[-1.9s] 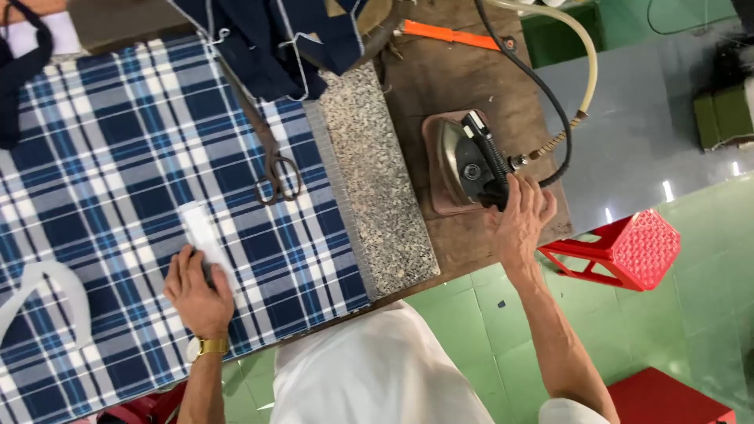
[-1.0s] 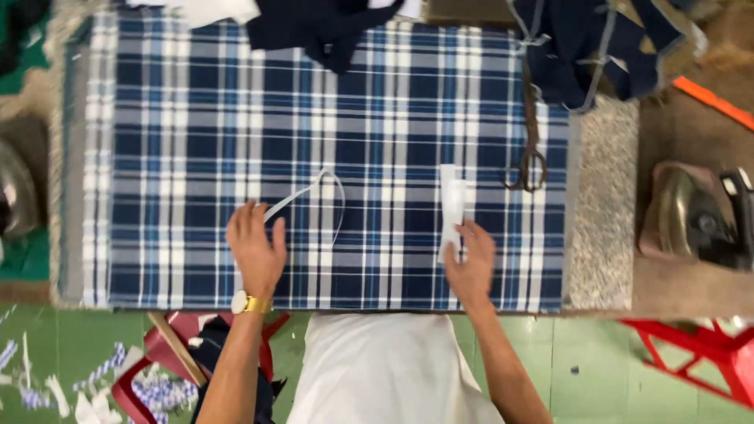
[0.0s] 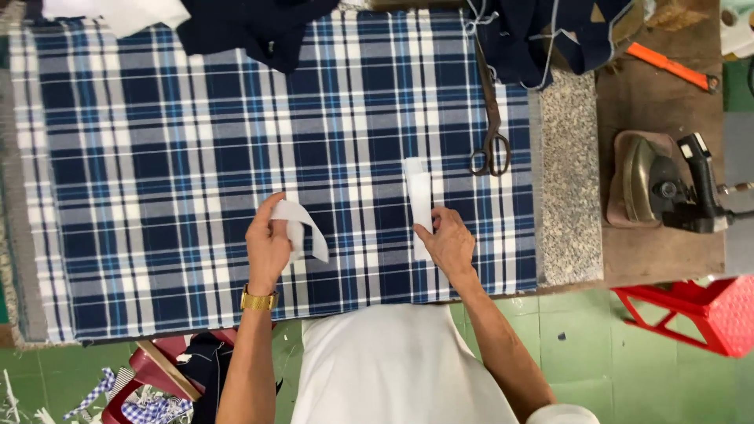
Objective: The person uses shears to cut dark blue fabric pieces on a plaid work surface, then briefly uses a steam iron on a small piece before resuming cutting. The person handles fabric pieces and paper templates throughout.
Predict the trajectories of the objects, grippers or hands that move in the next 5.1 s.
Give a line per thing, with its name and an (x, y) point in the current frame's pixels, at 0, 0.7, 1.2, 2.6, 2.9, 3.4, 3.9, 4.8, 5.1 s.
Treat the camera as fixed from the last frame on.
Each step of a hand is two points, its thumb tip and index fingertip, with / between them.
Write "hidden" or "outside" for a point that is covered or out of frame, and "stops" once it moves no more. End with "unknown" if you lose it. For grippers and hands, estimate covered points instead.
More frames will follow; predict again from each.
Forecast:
large metal shears: (491, 112) (491, 112) (491, 112) (491, 112) (491, 112) (487, 104) (501, 143) (450, 265) (421, 261)
bunch of straight white strips: (419, 206) (421, 209) (419, 108) (413, 92) stops
V-shaped white interfacing strip: (299, 224) (280, 194) (142, 116) (112, 115) stops
wide rectangular navy fabric piece: hidden hidden hidden (411, 90) (325, 210) (334, 199) (322, 203) (301, 182) (299, 200)
curved navy fabric strip: hidden hidden hidden (434, 52) (359, 142) (354, 150) stops
left hand: (273, 218)/(282, 196) (261, 199)/(253, 175) (110, 136)/(91, 124) (265, 200)/(292, 189) (282, 212)/(312, 216) (317, 218)/(296, 208) (309, 210)/(304, 209) (333, 189)/(326, 180) (352, 208)/(347, 201)
right hand: (415, 228)/(432, 216) (414, 236)/(429, 199) (425, 130)/(433, 100) (406, 134)/(395, 108) (353, 247)/(340, 238) (479, 159)/(481, 149) (499, 189)/(505, 168) (473, 302)/(452, 288) (430, 294)/(427, 273)

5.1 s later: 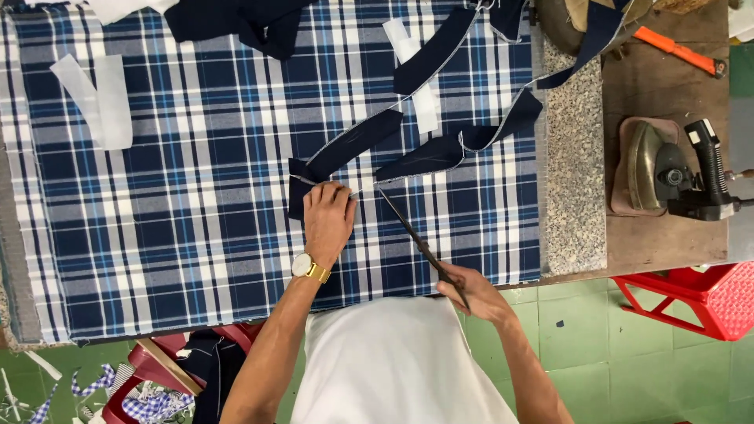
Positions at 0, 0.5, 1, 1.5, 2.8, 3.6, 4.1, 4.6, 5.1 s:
large metal shears: (426, 251) (419, 244) (407, 254) (292, 287) (370, 210) (336, 245) (328, 236) (319, 242) (441, 246)
wide rectangular navy fabric piece: (300, 191) (303, 189) (270, 198) (280, 204) (294, 202) (258, 222) (250, 227) (248, 226) (201, 198)
left hand: (355, 198)/(350, 191) (352, 195)/(351, 198) (222, 248)/(229, 249) (217, 265)/(218, 268) (258, 203)/(249, 201) (231, 230)/(222, 219) (251, 235)/(244, 225) (252, 235)/(245, 223) (241, 213)/(214, 206)
right hand: (437, 284)/(433, 264) (431, 277)/(428, 257) (431, 288)/(420, 269) (332, 305)/(337, 284) (386, 230)/(385, 222) (363, 268)/(368, 253) (350, 260)/(354, 245) (340, 267)/(346, 256) (429, 273)/(426, 284)

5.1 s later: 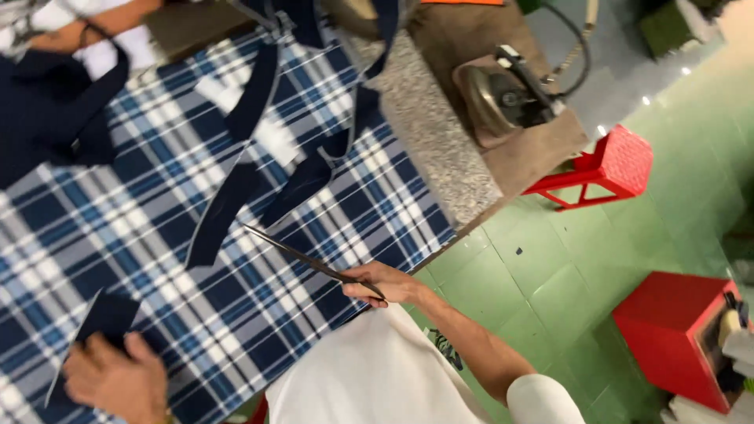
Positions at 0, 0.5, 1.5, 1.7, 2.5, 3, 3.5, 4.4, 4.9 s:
large metal shears: (320, 267) (418, 203) (288, 256) (287, 250) (268, 255) (258, 247) (242, 246) (250, 250) (258, 249)
wide rectangular navy fabric piece: (100, 336) (68, 360) stops
curved navy fabric strip: (222, 214) (229, 207) (201, 242) (177, 278) (155, 312) stops
curved navy fabric strip: (254, 92) (254, 92) (254, 92) (222, 164) (210, 186) stops
left hand: (130, 336)/(101, 343) (237, 254)/(206, 244) (223, 284)/(184, 280) (202, 323)/(160, 318) (202, 319)/(166, 309) stops
right hand: (340, 289)/(348, 299) (436, 231)/(405, 223) (316, 275)/(317, 290) (308, 267)/(306, 273) (287, 275)/(298, 258) (280, 264)/(288, 251) (265, 255)/(273, 239) (273, 265)/(281, 246) (287, 277)/(276, 251)

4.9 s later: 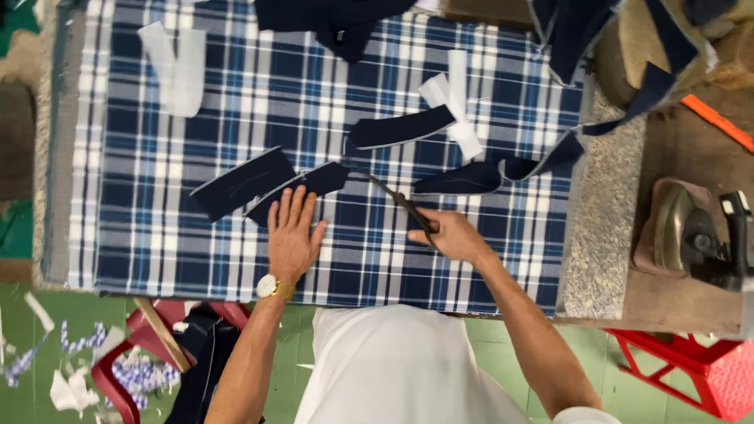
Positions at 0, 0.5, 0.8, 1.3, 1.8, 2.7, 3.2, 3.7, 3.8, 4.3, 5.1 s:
large metal shears: (403, 201) (497, 254) (544, 257) (471, 256) (487, 260) (481, 245) (559, 273) (467, 275) (462, 269) (467, 263) (492, 260)
curved navy fabric strip: (299, 190) (277, 179) stops
navy fabric strip with stitched edge: (461, 179) (461, 179) (467, 179) (403, 188) (405, 184) (389, 199) (389, 200) (382, 205) (381, 204) (378, 204) (147, 158)
left hand: (326, 222)/(314, 194) (395, 200)/(383, 173) (447, 218)/(441, 189) (352, 237)/(339, 215) (373, 202)/(382, 190) (375, 248)/(373, 223) (371, 250)/(368, 231) (368, 255)/(364, 235) (369, 257)/(364, 237) (393, 262)/(388, 237) (289, 183)/(265, 163)
right hand: (410, 240)/(412, 213) (497, 290)/(491, 276) (539, 289)/(526, 277) (480, 294)/(474, 276) (492, 297)/(487, 280) (484, 278)/(485, 263) (546, 300)/(522, 289) (474, 310)/(472, 292) (469, 306)/(469, 289) (466, 297)/(470, 276) (492, 298)/(491, 284)

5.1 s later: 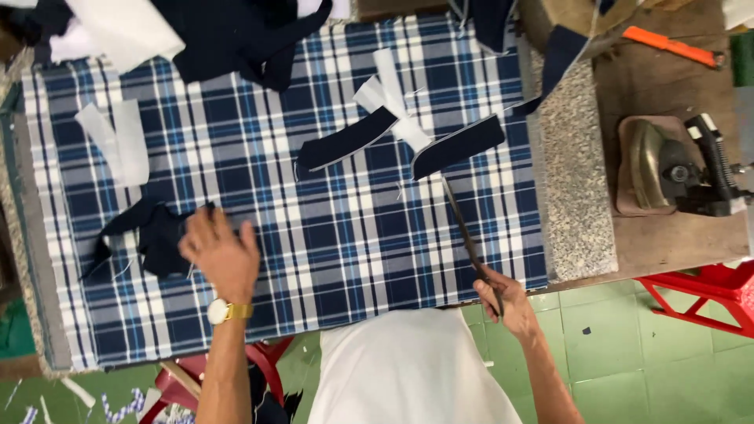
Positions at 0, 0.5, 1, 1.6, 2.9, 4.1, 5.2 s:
large metal shears: (469, 245) (467, 254) (412, 255) (423, 242) (492, 245) (406, 241) (474, 201)
curved navy fabric strip: (345, 143) (346, 142) (307, 229) (294, 220) (255, 214) stops
navy fabric strip with rounded corner: (459, 146) (459, 146) (459, 146) (459, 146) (378, 211) (315, 236) (308, 217)
tapered navy fabric piece: (557, 61) (557, 61) (557, 61) (557, 61) (467, 108) (398, 143) (398, 143)
left hand: (249, 222)/(219, 209) (358, 179)/(339, 151) (325, 267)/(300, 242) (317, 258)/(287, 233) (366, 268)/(354, 239) (337, 259)/(318, 239) (377, 240)/(355, 220)
right hand: (476, 283)/(475, 269) (474, 297)/(473, 276) (420, 290)/(423, 271) (426, 280)/(433, 257) (502, 283)/(501, 264) (419, 270)/(420, 264) (482, 244)/(486, 223)

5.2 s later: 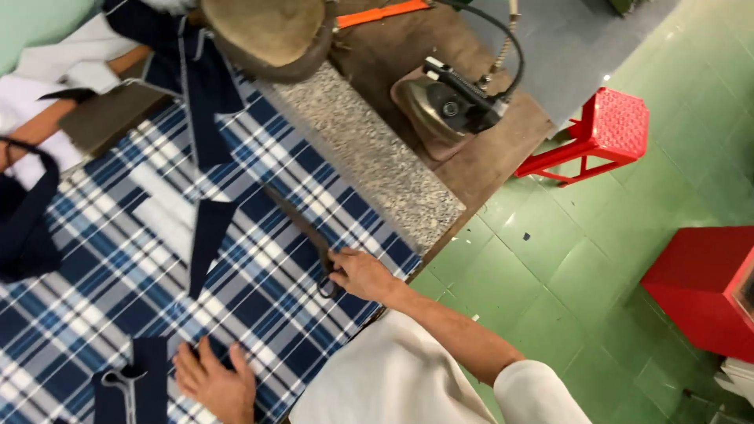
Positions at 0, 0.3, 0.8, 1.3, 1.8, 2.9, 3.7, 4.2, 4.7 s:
right hand: (332, 277)/(328, 255) (450, 149)/(452, 117) (485, 132)/(484, 83) (492, 128)/(484, 86) (485, 123)/(483, 83) (487, 126)/(482, 86) (488, 127)/(483, 86) (486, 129)/(482, 84) (484, 123)/(481, 85)

